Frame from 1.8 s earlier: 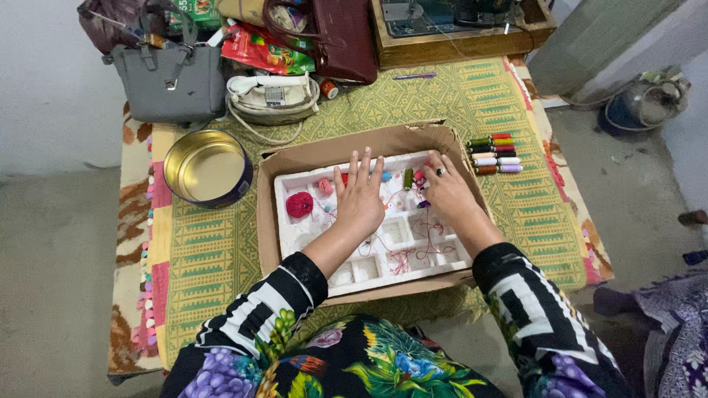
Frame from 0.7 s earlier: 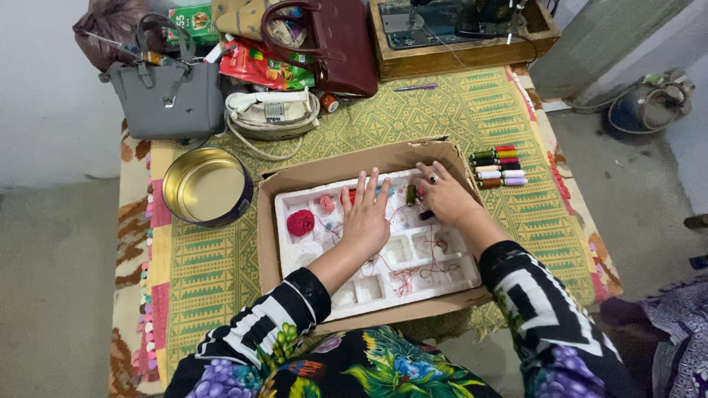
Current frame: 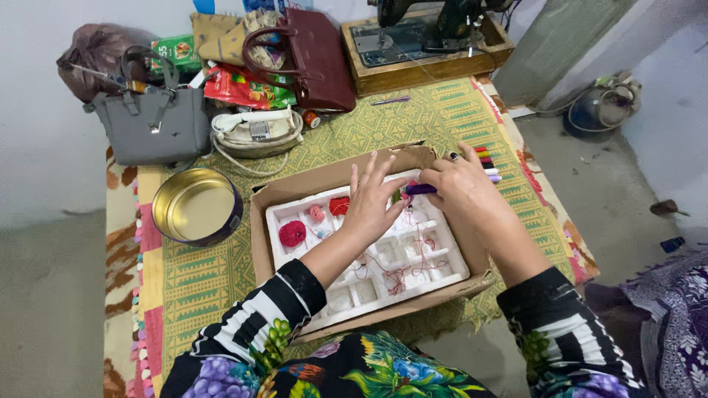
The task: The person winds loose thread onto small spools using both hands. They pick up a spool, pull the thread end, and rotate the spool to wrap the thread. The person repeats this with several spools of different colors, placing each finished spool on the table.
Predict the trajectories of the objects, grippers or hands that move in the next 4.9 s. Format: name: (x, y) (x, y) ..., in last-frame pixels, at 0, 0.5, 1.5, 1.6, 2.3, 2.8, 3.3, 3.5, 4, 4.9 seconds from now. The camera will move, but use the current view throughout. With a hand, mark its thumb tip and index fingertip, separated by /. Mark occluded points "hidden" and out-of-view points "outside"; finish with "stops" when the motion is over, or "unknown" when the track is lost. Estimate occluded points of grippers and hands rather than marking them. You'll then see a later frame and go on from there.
purple thread spool: (421, 189) (428, 181) (434, 176) (432, 173) (432, 175) (398, 191) (405, 181) (406, 214) (390, 187) (391, 217)
left hand: (408, 203)/(409, 181) (409, 196)/(409, 175) (424, 192)/(424, 178) (423, 188)/(423, 174) (420, 186)/(419, 175) (390, 203)/(383, 192) (393, 192)/(393, 181) (387, 222)/(394, 209) (388, 198)/(381, 184) (385, 231)/(405, 205)
right hand: (430, 198)/(424, 182) (437, 191)/(440, 174) (428, 204)/(426, 181) (427, 193)/(420, 186) (435, 197)/(423, 199) (425, 191)/(421, 196) (403, 207)/(396, 204) (418, 200)/(412, 197) (407, 213)/(404, 215) (411, 222)/(410, 219)

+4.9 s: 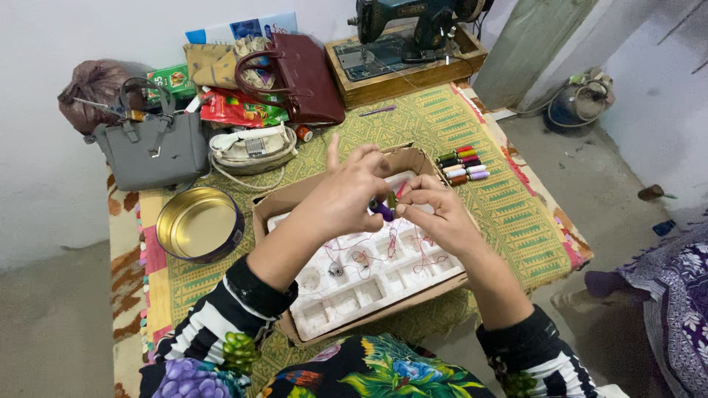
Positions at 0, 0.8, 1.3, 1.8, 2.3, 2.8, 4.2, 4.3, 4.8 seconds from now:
purple thread spool: (382, 209) (408, 169) (404, 148) (418, 180) (417, 205) (401, 178) (413, 213) (409, 220) (396, 175)
left hand: (378, 223)/(393, 197) (400, 181)/(397, 168) (394, 166)/(389, 150) (407, 194)/(405, 175) (402, 215)/(410, 200) (398, 190)/(389, 185) (397, 223)/(404, 207) (394, 229)/(397, 215) (394, 188)/(387, 175)
right hand: (401, 213)/(400, 210) (400, 221)/(396, 217) (408, 241)/(411, 237) (423, 212)/(417, 182) (432, 198)/(430, 198) (415, 207)/(417, 202) (419, 202)/(415, 198) (423, 199)/(422, 199) (415, 217)/(411, 216)

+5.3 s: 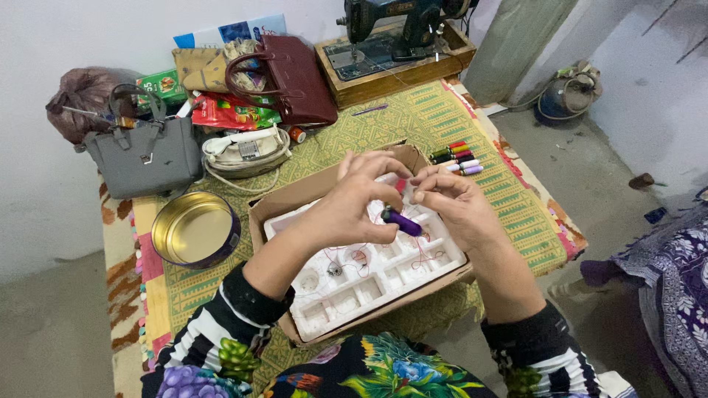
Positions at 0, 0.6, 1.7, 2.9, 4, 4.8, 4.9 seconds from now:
purple thread spool: (403, 222) (399, 183) (387, 176) (414, 211) (374, 213) (396, 208) (392, 193)
left hand: (391, 233)/(392, 220) (395, 197)/(386, 185) (387, 189)/(377, 177) (399, 226)/(405, 205) (368, 228)/(365, 213) (386, 221)/(386, 206) (387, 204)/(378, 195)
right hand: (419, 199)/(420, 197) (402, 220)/(398, 217) (409, 219)/(405, 216) (418, 195)/(416, 196) (420, 219)/(415, 217) (421, 200)/(421, 199) (419, 206)/(419, 202)

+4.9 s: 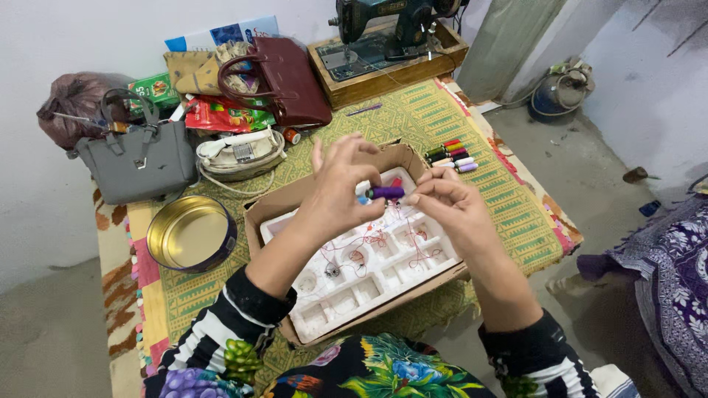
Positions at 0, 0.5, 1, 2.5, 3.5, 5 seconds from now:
purple thread spool: (386, 192) (407, 178) (390, 210) (429, 159) (482, 140) (455, 172)
left hand: (382, 203)/(373, 195) (396, 191)/(395, 179) (384, 225)/(378, 213) (418, 171)/(424, 160) (468, 156)/(472, 139) (439, 177)/(454, 164)
right hand: (414, 205)/(413, 201) (403, 209)/(399, 207) (415, 200)/(414, 199) (452, 183)/(454, 180) (532, 171)/(527, 169) (509, 165)/(507, 167)

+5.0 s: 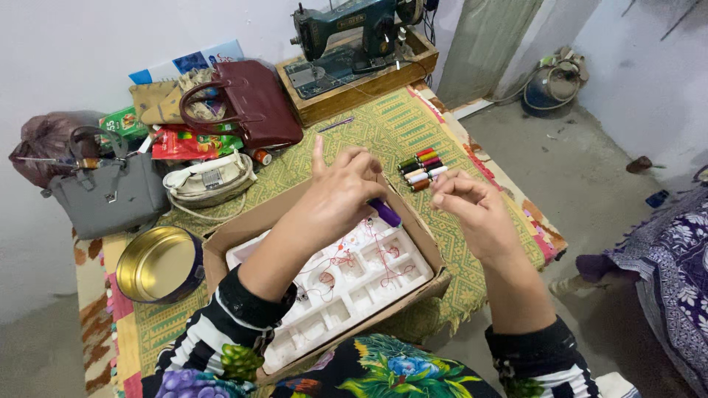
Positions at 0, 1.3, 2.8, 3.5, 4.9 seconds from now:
purple thread spool: (385, 211) (405, 223) (381, 179) (387, 220) (366, 198)
left hand: (369, 217)/(382, 203) (389, 234)/(403, 219) (378, 191)/(370, 180) (377, 232)/(380, 218) (365, 209)/(366, 189)
right hand: (440, 200)/(438, 203) (431, 196)/(430, 195) (409, 215)/(406, 212) (416, 205)/(415, 205) (409, 217)/(406, 218)

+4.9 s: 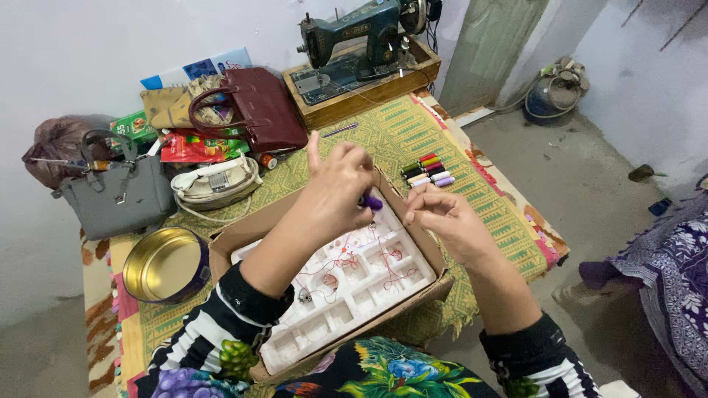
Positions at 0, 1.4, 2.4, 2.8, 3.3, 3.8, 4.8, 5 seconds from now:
purple thread spool: (371, 201) (403, 203) (380, 183) (380, 229) (351, 182) (367, 203) (349, 199) (355, 242)
left hand: (370, 212)/(371, 193) (392, 214)/(391, 201) (373, 195)/(369, 184) (370, 239)/(368, 225) (352, 193)/(339, 189) (354, 212)/(355, 204) (344, 213)/(340, 202) (343, 253)/(346, 236)
right hand: (413, 221)/(410, 221) (401, 221)/(393, 208) (385, 225)/(382, 226) (400, 208)/(397, 209) (379, 225)/(377, 224) (373, 219)/(369, 213) (358, 223)/(353, 222) (362, 219)/(359, 220)

